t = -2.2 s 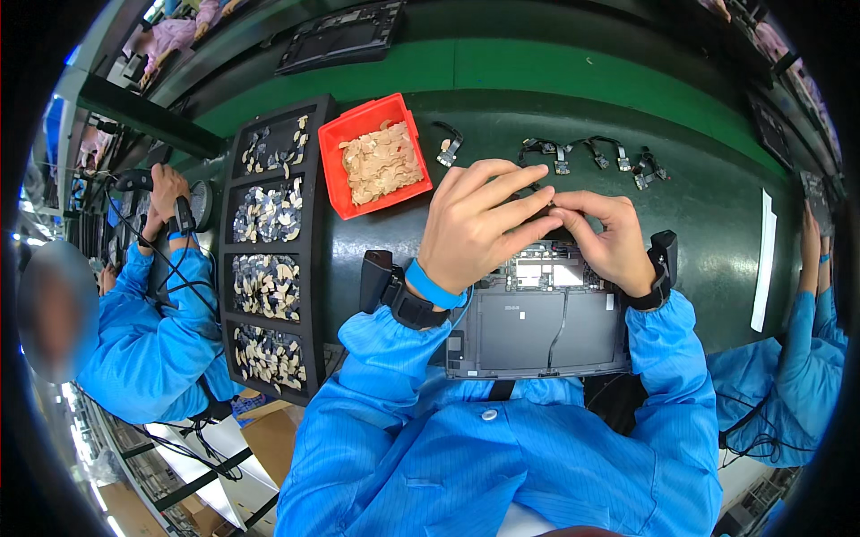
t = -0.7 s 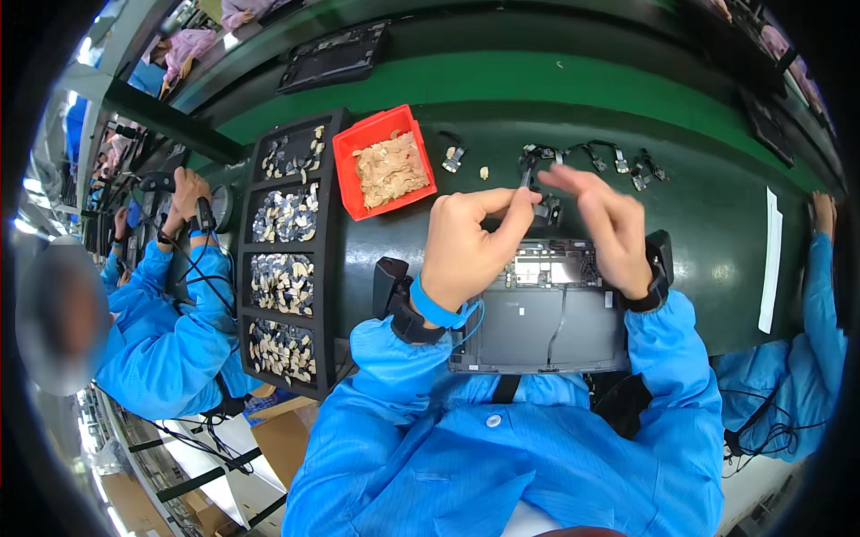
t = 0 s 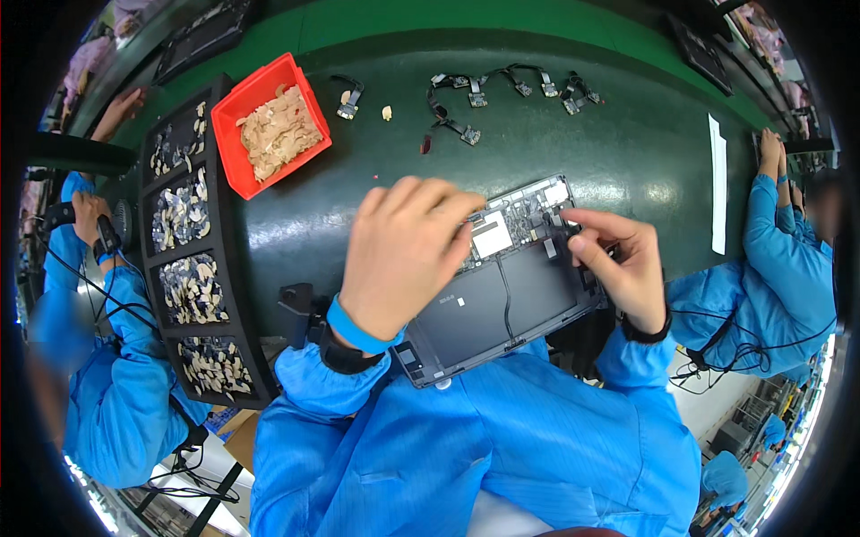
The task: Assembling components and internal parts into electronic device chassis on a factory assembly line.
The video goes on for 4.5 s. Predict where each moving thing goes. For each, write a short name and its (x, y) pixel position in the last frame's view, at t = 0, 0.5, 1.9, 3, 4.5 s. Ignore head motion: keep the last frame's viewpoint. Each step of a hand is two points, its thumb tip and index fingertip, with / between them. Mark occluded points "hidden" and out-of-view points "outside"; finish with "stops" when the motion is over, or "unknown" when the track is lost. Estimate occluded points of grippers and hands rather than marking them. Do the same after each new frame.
black flex cable with small board: (578, 232) (561, 228) (549, 232) hidden hidden
left hand: (464, 233)/(475, 206) (498, 240)/(528, 223) (493, 241)/(509, 227) (535, 216)/(527, 214) (562, 263)/(565, 252)
right hand: (574, 239)/(565, 216) (555, 220)/(556, 214) (542, 221)/(542, 223) (599, 191)/(601, 175) (603, 207)/(600, 197)

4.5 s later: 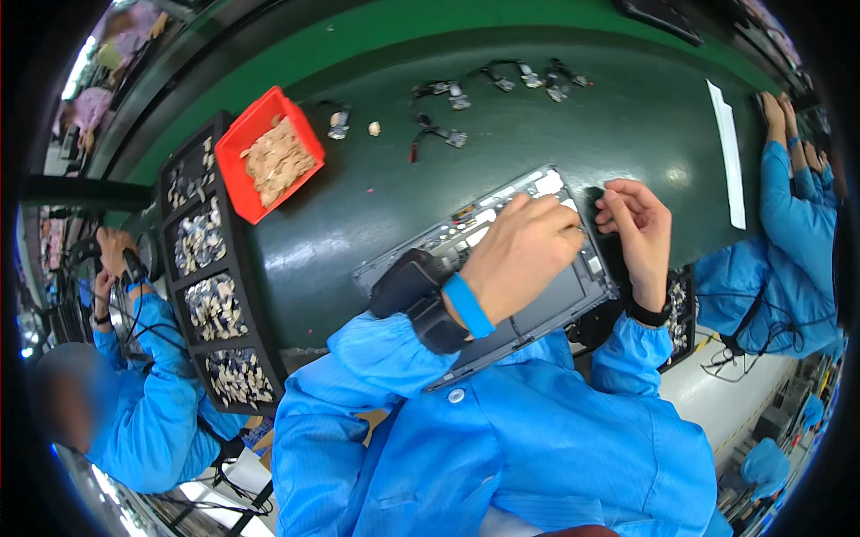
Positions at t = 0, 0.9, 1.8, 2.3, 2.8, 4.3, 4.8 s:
open laptop chassis: (494, 275) (495, 264) (483, 283) (551, 38) (281, 26) (180, 110) (180, 110)
left hand: (570, 256)/(573, 245) (590, 275)/(587, 227) (590, 296)/(592, 239) (488, 398)/(487, 360) (392, 297)/(386, 329) (396, 283)/(388, 310) (389, 271)/(386, 305)
right hand: (610, 195)/(607, 185) (606, 200)/(600, 199) (630, 217)/(632, 200) (722, 76)/(705, 54) outside unknown

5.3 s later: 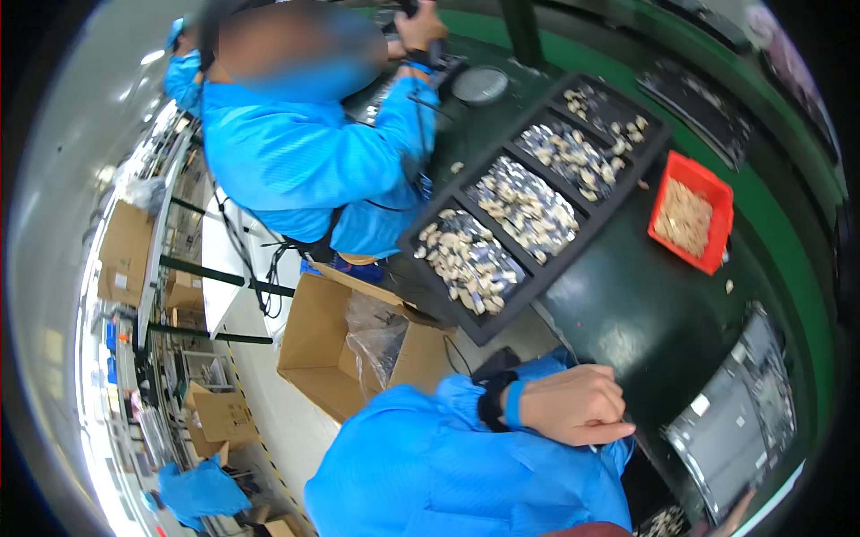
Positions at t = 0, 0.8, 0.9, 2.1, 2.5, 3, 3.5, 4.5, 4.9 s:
open laptop chassis: (735, 416) (660, 391) (660, 391) (672, 383) stops
black flex cable with small board: hidden hidden hidden (660, 275) (701, 429) (695, 414) (681, 412) (674, 424) (695, 411)
left hand: (623, 427)/(587, 421) (574, 95)/(574, 87) (572, 90)/(572, 80) (661, 305)/(686, 250) (688, 438)/(697, 425) (686, 420)/(701, 400) (674, 412)/(692, 388) (665, 404)/(667, 397) (684, 375)/(694, 365)
right hand: (743, 487)/(756, 471) (688, 454)/(693, 435) (687, 453)/(692, 433) (726, 458)/(733, 450) (703, 429)/(705, 403) (694, 423)/(705, 400) (683, 417)/(689, 394) (674, 426)/(670, 410) (698, 423)/(696, 402)

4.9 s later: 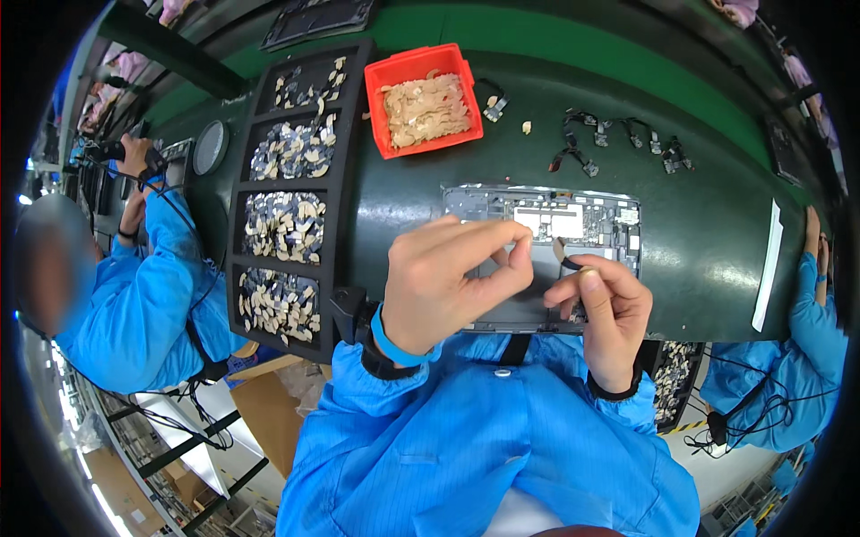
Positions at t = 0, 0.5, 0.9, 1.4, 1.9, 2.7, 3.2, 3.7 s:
black flex cable with small board: (571, 268) (557, 272) (550, 276) (575, 255) hidden hidden (572, 259) (594, 263)
left hand: (515, 250)/(516, 234) (535, 283)/(541, 261) (531, 280)/(526, 270) (433, 122)/(423, 87) (515, 252)/(527, 238) (514, 274)/(518, 270) (403, 91)/(392, 82) (578, 267)/(579, 264)
right hand: (585, 278)/(565, 258) (567, 287)/(547, 273) (559, 291)/(542, 279) (576, 256)/(558, 220) (529, 277)/(509, 268) (527, 309)/(527, 308) (580, 292)/(577, 261) (602, 281)/(600, 250)

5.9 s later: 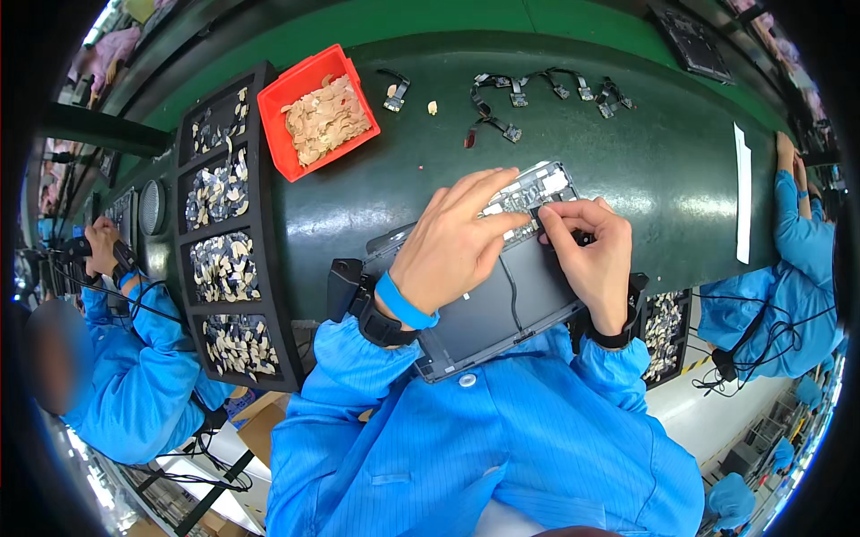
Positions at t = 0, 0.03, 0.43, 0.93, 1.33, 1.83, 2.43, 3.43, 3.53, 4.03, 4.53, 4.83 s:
left hand: (490, 234)/(523, 220) (490, 234)/(523, 220) (491, 235)/(522, 220) (488, 231)/(522, 215) (493, 244)/(520, 225) (496, 239)/(527, 221) (497, 241)/(524, 214) (532, 237)/(541, 216) (560, 246)/(561, 221) (553, 246)/(560, 233) (554, 252)/(563, 240) (555, 251)/(565, 240)
right hand: (547, 214)/(547, 211) (548, 214)/(548, 210) (546, 216)/(547, 214) (543, 214)/(545, 213) (538, 230)/(539, 231) (542, 218)/(540, 222) (540, 217)/(543, 221) (576, 210)/(569, 192) (577, 213)/(571, 195) (608, 191)/(608, 183) (615, 222)/(604, 228) (619, 213)/(601, 215)

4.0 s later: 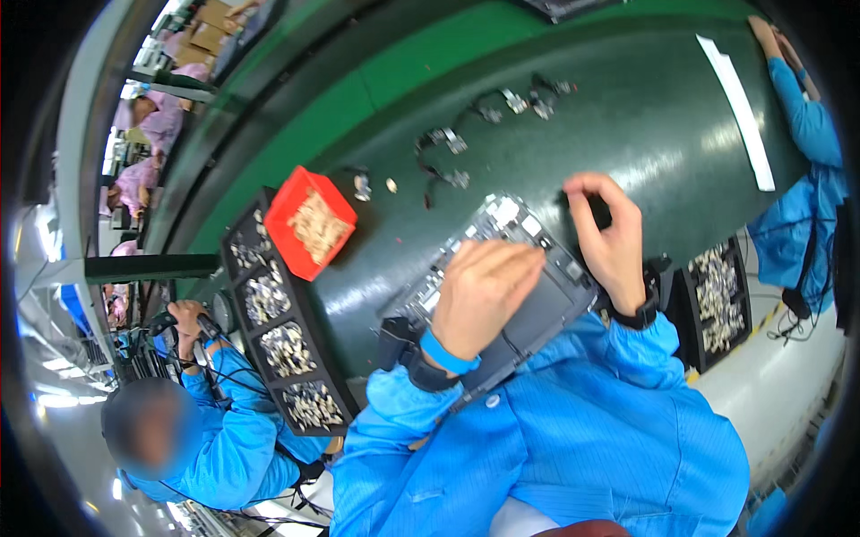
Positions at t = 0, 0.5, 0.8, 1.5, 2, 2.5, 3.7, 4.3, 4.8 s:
left hand: (535, 269)/(536, 256) (539, 274)/(542, 262) (539, 273)/(543, 261) (543, 269)/(542, 259) (570, 286)/(551, 256) (562, 331)/(540, 265) (575, 325)/(564, 248) (571, 323)/(558, 250) (584, 329)/(578, 272)
right hand: (576, 194)/(572, 186) (595, 221)/(583, 233) (595, 212)/(576, 221) (586, 217)/(568, 223) (577, 202)/(562, 209) (559, 243)/(567, 230) (550, 170)/(594, 208) (569, 225)/(579, 233) (582, 247)/(587, 251)

